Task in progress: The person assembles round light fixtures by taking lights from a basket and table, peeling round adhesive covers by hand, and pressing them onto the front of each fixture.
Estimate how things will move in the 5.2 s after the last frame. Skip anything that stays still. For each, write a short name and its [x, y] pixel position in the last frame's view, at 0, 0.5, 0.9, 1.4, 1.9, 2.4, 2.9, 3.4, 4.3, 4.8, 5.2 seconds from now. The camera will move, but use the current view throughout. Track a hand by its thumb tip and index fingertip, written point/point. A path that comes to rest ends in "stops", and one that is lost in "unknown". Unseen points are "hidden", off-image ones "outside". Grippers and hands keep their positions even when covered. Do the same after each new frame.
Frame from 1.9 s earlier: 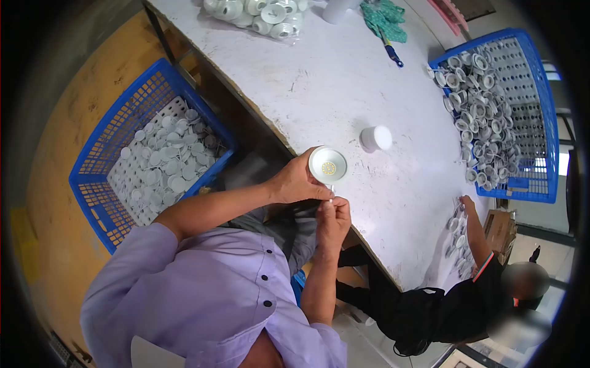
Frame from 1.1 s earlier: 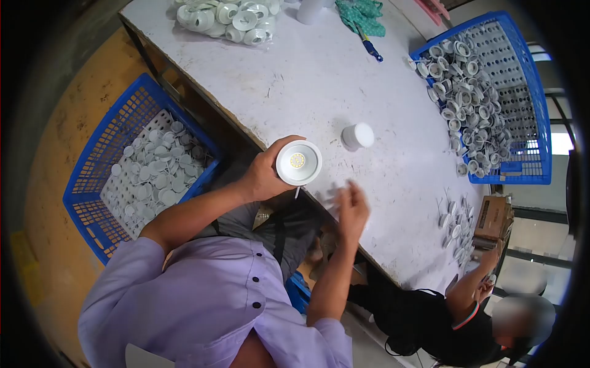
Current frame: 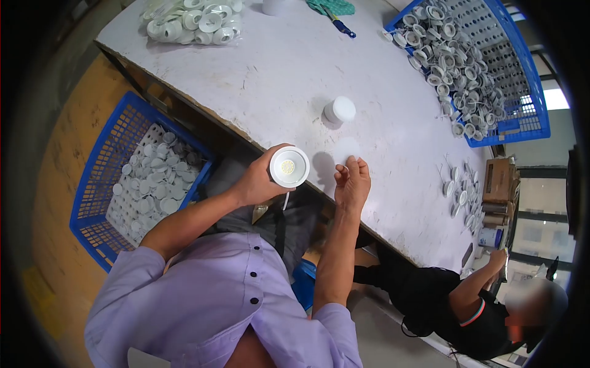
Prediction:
round white light fixture: [289, 167] [297, 171] [298, 173] [296, 174] [295, 175] [196, 144] [131, 192] hidden hidden hidden hidden
round white cover disc: [347, 151] [305, 173] [299, 175] [297, 175] [296, 176] [196, 143] [131, 192] hidden hidden hidden hidden
round white cover disc: [344, 109] [344, 109] [344, 109] [344, 109] [344, 109] [344, 109] [344, 109] [348, 130] [313, 177] stops
left hand: [293, 188]/[291, 147] [299, 191]/[302, 153] [301, 186]/[302, 154] [297, 177]/[301, 156] [294, 178]/[299, 157] [191, 139]/[195, 134] [132, 193]/[125, 188] [202, 171]/[205, 168] [312, 178]/[318, 182] [308, 179]/[317, 175] [314, 182]/[310, 180]
right hand: [352, 158]/[353, 158] [317, 177]/[317, 176] [310, 178]/[313, 176] [307, 179]/[311, 179] [305, 178]/[308, 183] [352, 135]/[353, 138] [353, 115]/[354, 120] [356, 134]/[356, 135] [327, 176]/[322, 172] stops

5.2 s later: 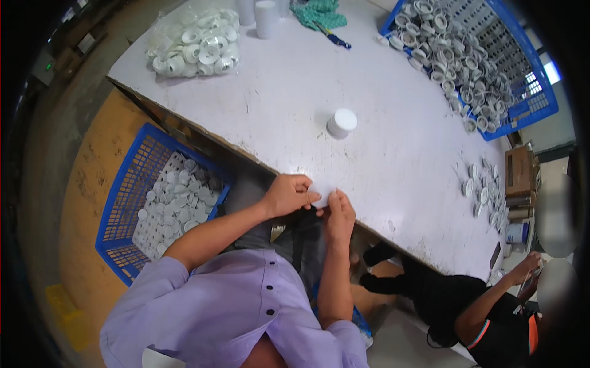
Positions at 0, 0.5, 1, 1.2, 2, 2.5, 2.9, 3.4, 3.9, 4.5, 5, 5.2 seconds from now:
round white light fixture: hidden hidden [459, 199] [459, 199] [459, 199] [402, 195] [387, 213] [373, 211] [358, 206] [347, 203] [330, 195] [328, 194]
round white cover disc: [322, 193] [338, 201] [399, 225] [402, 237] [405, 246] [403, 225] [379, 209] [365, 207] [353, 202] [344, 200] [330, 193] [328, 193]
left hand: [318, 195]/[315, 194] [320, 201]/[324, 200] [359, 204]/[359, 199] [407, 217]/[406, 205] [380, 206]/[376, 181] [385, 205]/[387, 174] [368, 225]/[378, 190] [363, 211]/[367, 189] [352, 204]/[355, 185] [342, 202]/[348, 183] [327, 196]/[334, 178] [325, 195]/[332, 175]
right hand: [333, 193]/[326, 189] [346, 202]/[343, 199] [402, 228]/[398, 227] [404, 242]/[401, 241] [406, 250]/[403, 248] [403, 227]/[401, 223] [383, 213]/[383, 211] [370, 208]/[372, 208] [359, 204]/[363, 208] [352, 201]/[356, 205] [339, 195]/[343, 200] [335, 192]/[339, 198]

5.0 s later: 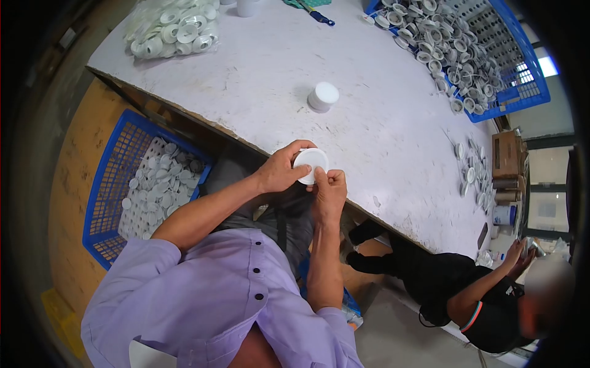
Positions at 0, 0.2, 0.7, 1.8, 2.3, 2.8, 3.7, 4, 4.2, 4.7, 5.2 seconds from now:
round white light fixture: [311, 166] [308, 165] [289, 159] hidden hidden hidden hidden hidden hidden hidden hidden
round white light fixture: hidden hidden hidden hidden hidden hidden [442, 178] [437, 172] [421, 157] [293, 148] [263, 150]
round white cover disc: [311, 166] [309, 166] [295, 161] hidden hidden hidden hidden hidden hidden hidden hidden
left hand: [308, 169]/[315, 150] [306, 168]/[313, 148] [296, 163]/[298, 144] [148, 201]/[143, 196] unknown
right hand: [320, 168]/[325, 174] [316, 166]/[321, 172] [306, 164]/[309, 169] [335, 96]/[333, 105] unknown

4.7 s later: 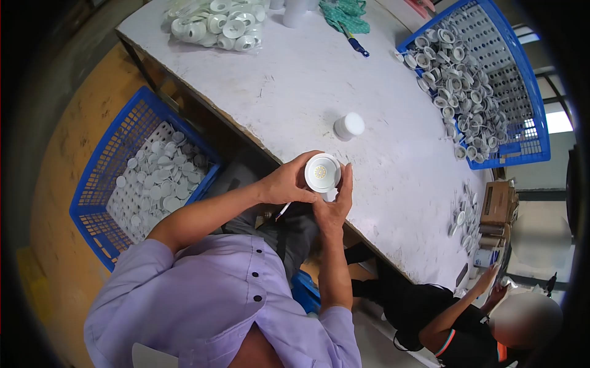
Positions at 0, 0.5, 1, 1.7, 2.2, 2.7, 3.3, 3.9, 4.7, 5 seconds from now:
round white light fixture: [323, 173] [294, 168] [283, 175] [287, 173] [288, 171] [287, 170] [289, 173] [288, 175] [291, 178] [294, 178]
round white cover disc: [354, 123] [354, 123] [355, 125] [355, 152] [328, 166] [313, 175] [290, 173] [288, 175] [290, 178] [294, 178]
left hand: [317, 199]/[324, 154] [292, 191]/[298, 151] [282, 198]/[288, 158] [287, 196]/[292, 157] [287, 192]/[292, 155] [287, 192]/[290, 154] [294, 181]/[291, 156] [289, 179]/[292, 158] [291, 179]/[295, 161] [294, 181]/[299, 163]
right hand: [312, 188]/[349, 165] [358, 158]/[370, 149] [362, 127]/[363, 137] [360, 160]/[359, 161] [334, 173]/[331, 172] [321, 180]/[317, 178] [301, 179]/[301, 176] [298, 180]/[302, 179] [299, 181]/[303, 185] [303, 181]/[308, 185]

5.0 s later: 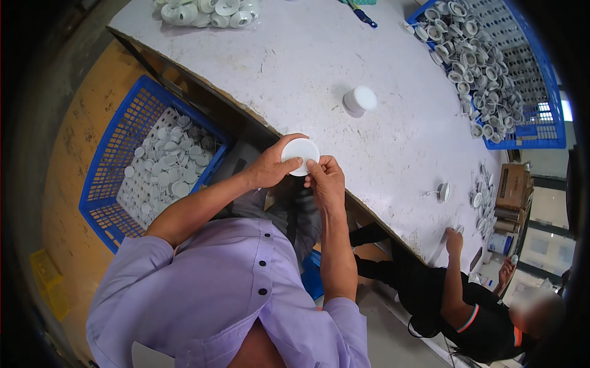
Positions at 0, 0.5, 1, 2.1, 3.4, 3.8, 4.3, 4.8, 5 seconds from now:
round white light fixture: [301, 156] [302, 162] [198, 138] [151, 166] hidden hidden hidden hidden hidden
round white light fixture: [444, 192] [444, 192] [447, 191] [371, 146] [255, 138] [273, 151] [295, 164] stops
round white cover disc: [301, 156] [302, 162] [198, 138] [151, 166] hidden hidden hidden hidden hidden
round white cover disc: [365, 98] [365, 98] [365, 98] [365, 98] [367, 102] [369, 128] [328, 163] [301, 162] [301, 162]
left hand: [300, 159]/[305, 139] [302, 166]/[306, 144] [195, 137]/[197, 128] [156, 169]/[146, 162] [274, 179]/[277, 137] [284, 184]/[288, 141] [300, 186]/[305, 144] [301, 170]/[306, 145] [300, 169]/[307, 146]
right hand: [311, 160]/[316, 164] [310, 162]/[315, 169] [436, 192]/[445, 205] [356, 155]/[395, 149] [376, 103]/[375, 113] [376, 135]/[372, 136] [339, 171]/[341, 160] [309, 185]/[308, 165] [307, 186]/[307, 165]

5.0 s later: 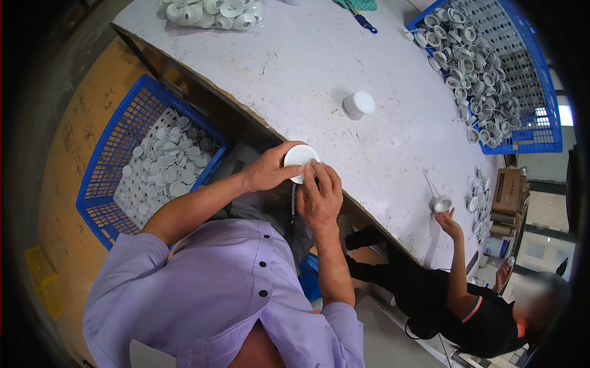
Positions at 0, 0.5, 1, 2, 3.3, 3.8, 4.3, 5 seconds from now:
round white light fixture: [301, 163] [299, 167] [216, 142] hidden hidden hidden hidden hidden
round white light fixture: [442, 205] [442, 205] [442, 205] [404, 151] [284, 143] [307, 147] [309, 148] [310, 152]
round white cover disc: [301, 163] [299, 167] [215, 143] hidden hidden hidden hidden hidden
round white cover disc: [364, 102] [364, 102] [364, 102] [364, 102] [371, 113] [356, 143] [337, 157] [308, 160]
left hand: [301, 169]/[307, 147] [297, 171]/[306, 150] [216, 133]/[218, 127] [222, 154]/[224, 149] [290, 184]/[296, 141] [300, 184]/[308, 137] [306, 182]/[312, 141] [306, 163]/[313, 143]
right hand: [307, 186]/[308, 166] [303, 189]/[303, 171] [428, 179]/[446, 185] [392, 167]/[416, 166] [379, 116]/[376, 120] [361, 150]/[360, 150] [342, 171]/[344, 161] [311, 185]/[312, 165]

